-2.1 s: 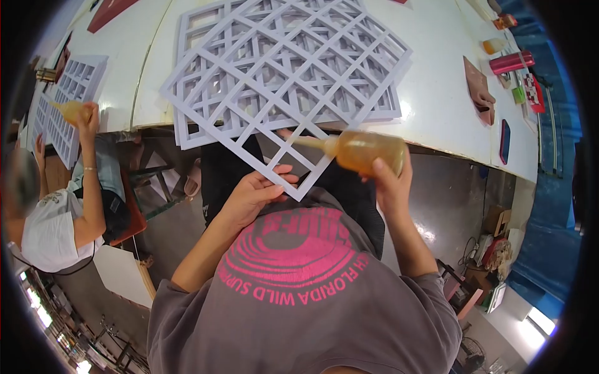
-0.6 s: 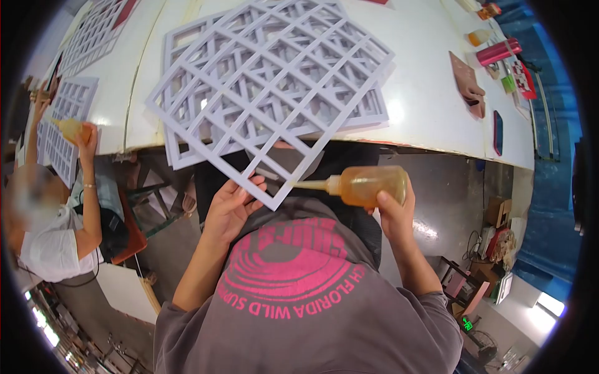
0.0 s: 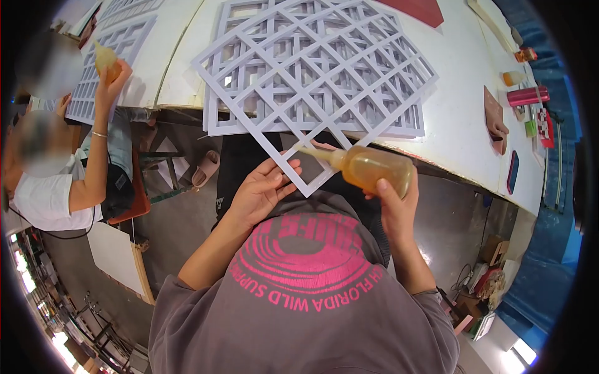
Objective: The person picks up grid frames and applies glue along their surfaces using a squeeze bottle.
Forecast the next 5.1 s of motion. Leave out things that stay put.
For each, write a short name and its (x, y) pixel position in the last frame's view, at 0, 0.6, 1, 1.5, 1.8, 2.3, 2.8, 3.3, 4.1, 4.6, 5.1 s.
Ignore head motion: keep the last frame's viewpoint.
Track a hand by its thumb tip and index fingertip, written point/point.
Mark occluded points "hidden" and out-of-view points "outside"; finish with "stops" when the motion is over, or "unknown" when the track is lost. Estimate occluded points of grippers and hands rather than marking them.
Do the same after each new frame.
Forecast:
amber glue squeeze bottle: (374, 170) (400, 89) (275, 18) (258, 63) (256, 156) (307, 18) (292, 95) (343, 39) (333, 153) (406, 51) (382, 162)
pale lavender grid frame: (315, 79) (298, 94) (279, 98) (265, 97) (268, 97) (263, 95) (253, 96) (260, 90) (263, 92) (274, 81) (278, 85)
left hand: (279, 173)/(288, 155) (211, 176)/(234, 164) (195, 170)/(206, 151) (197, 174)/(206, 155) (196, 173)/(205, 155) (204, 178)/(206, 160) (202, 182)/(205, 162) (194, 168)/(196, 153) (224, 172)/(234, 158) (216, 161)/(236, 154) (225, 160)/(249, 152)
right hand: (380, 180)/(391, 161) (421, 92)/(404, 79) (277, 13)/(293, 12) (260, 58)/(272, 49) (263, 143)/(266, 123) (312, 10)/(316, 16) (298, 92)/(305, 81) (355, 35)/(353, 38) (348, 149)/(348, 128) (414, 52)/(418, 54) (392, 164)/(395, 144)

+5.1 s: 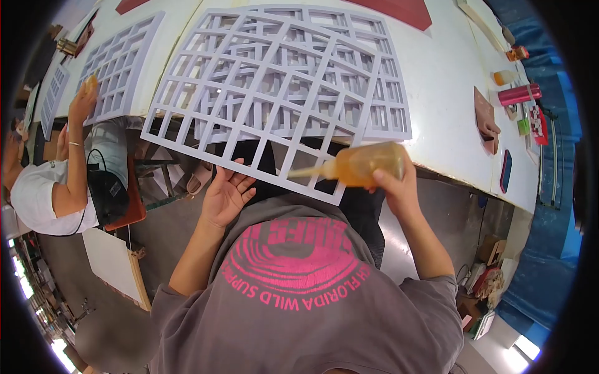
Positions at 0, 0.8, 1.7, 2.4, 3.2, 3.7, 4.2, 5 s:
amber glue squeeze bottle: (368, 165) (435, 90) (428, 146) (394, 86) (468, 112) (468, 109) stops
pale lavender grid frame: (265, 93) (273, 93) (275, 92) (276, 88) outside outside stops
left hand: (216, 166)/(239, 159) (215, 169)/(242, 161) (204, 163)/(214, 147) (209, 163)/(216, 147) (322, 7)/outside outside unknown
right hand: (377, 167)/(381, 147) (444, 93)/(443, 91) (442, 153)/(432, 144) (404, 90)/(410, 86) (475, 126)/(465, 106) (477, 123)/(467, 105) (475, 120)/(465, 103) (475, 118)/(462, 101)

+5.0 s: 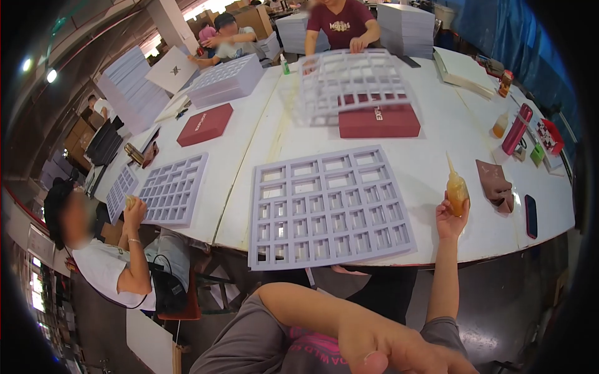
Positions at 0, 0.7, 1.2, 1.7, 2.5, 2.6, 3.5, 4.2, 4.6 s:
amber glue squeeze bottle: (458, 193) (455, 192) (454, 193) (418, 170) (368, 158) (364, 167) (342, 226) (403, 182) (372, 243)
pale lavender grid frame: (328, 206) (328, 206) (321, 197) (357, 237) (360, 238) (359, 238) (353, 237) (346, 234) (349, 233)
left hand: (342, 348)/outside (266, 227)/(251, 216) (255, 230)/(251, 223) (314, 298)/(326, 295) (313, 301)/(324, 297) (314, 301)/(325, 297) (304, 292)/(315, 289) (313, 301)/(323, 295) (317, 303)/(326, 297)
right hand: (468, 199)/(454, 190) (467, 199)/(453, 190) (466, 199)/(452, 190) (425, 174)/(426, 167) (365, 156)/(380, 155) (364, 165)/(376, 163) (353, 222)/(347, 224) (406, 180)/(412, 181) (374, 244)/(384, 236)

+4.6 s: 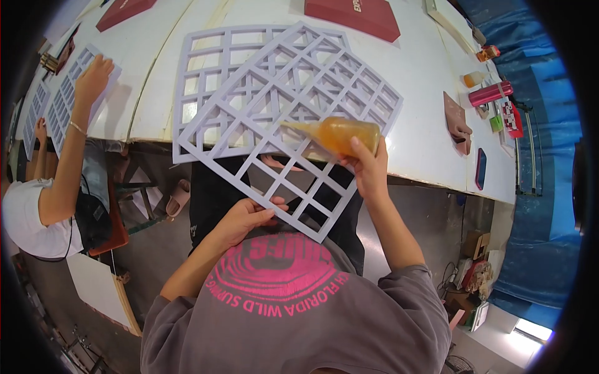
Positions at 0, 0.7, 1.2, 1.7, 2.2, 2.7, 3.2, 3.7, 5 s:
amber glue squeeze bottle: (347, 137) (416, 111) (411, 132) (335, 206) (431, 150) (411, 171) (327, 228) (300, 95) (332, 77)
pale lavender grid frame: (295, 122) (291, 111) (293, 111) (290, 116) (287, 110) (285, 112) (278, 114) (282, 154) (274, 144)
left hand: (273, 210)/(281, 201) (234, 185)/(248, 178) (236, 191)/(257, 191) (217, 182)/(257, 190) (220, 204)/(228, 182) (222, 202)/(228, 181) (226, 200)/(232, 179) (186, 189)/(201, 179) (178, 187)/(184, 174)
right hand: (355, 138)/(360, 131) (424, 114)/(423, 117) (420, 133)/(420, 134) (344, 209)/(351, 193) (440, 153)/(437, 153) (418, 175)/(421, 171) (336, 233)/(345, 212) (311, 97)/(315, 87) (341, 76)/(340, 76)

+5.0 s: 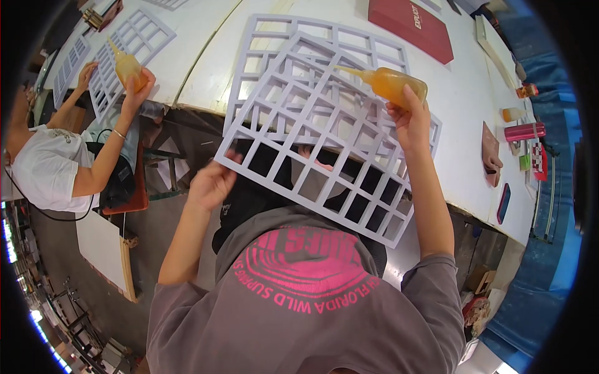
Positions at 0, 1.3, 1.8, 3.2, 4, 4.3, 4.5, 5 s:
amber glue squeeze bottle: (397, 87) (420, 104) (371, 180) (463, 158) (399, 236) (452, 187) (466, 156) (476, 165)
pale lavender grid frame: (328, 138) (327, 123) (336, 123) (353, 112) (356, 120) (350, 118) (351, 115) (420, 57)
left hand: (222, 161)/(230, 150) (258, 176)/(268, 164) (272, 179)/(276, 164) (291, 184)/(302, 177) (298, 191)/(310, 179) (276, 169)/(282, 150) (270, 155)/(277, 135) (334, 85)/(334, 71)
right hand: (407, 88)/(403, 87) (428, 106)/(426, 105) (386, 181)/(387, 165) (470, 162)/(467, 162) (416, 238)/(410, 224) (464, 193)/(452, 184) (476, 165)/(466, 154) (482, 177)/(477, 158)

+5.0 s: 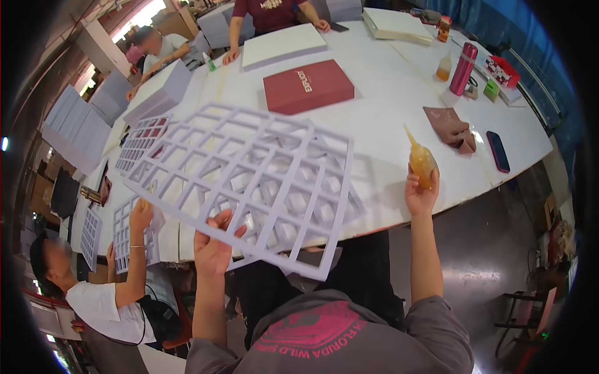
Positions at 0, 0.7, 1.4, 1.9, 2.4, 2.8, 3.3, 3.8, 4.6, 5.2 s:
amber glue squeeze bottle: (422, 165) (418, 160) (413, 160) (409, 160) (411, 163) (391, 149) (294, 136) (293, 140) (253, 263) (342, 141)
pale lavender grid frame: (248, 178) (253, 93) (235, 70) (235, 70) (235, 70) (235, 70) (235, 70) (235, 70) (235, 70) hidden
pale lavender grid frame: (271, 192) (271, 192) (275, 192) (280, 195) (271, 198) (309, 214) (313, 222) (313, 222) (314, 217) (298, 210)
left hand: (219, 233)/(216, 224) (291, 92)/(285, 90) (219, 215)/(201, 207) (216, 224)/(199, 218) (209, 243)/(213, 240) (272, 281)/(281, 276) (274, 293)/(282, 284) (275, 293)/(282, 285) (276, 291)/(284, 283) (274, 285)/(285, 279)
right hand: (435, 170)/(420, 158) (430, 165)/(413, 155) (424, 164)/(409, 155) (425, 165)/(408, 156) (425, 164)/(410, 155) (402, 152)/(394, 149) (290, 138)/(308, 126) (290, 140)/(306, 133) (255, 260)/(262, 247) (341, 137)/(356, 136)

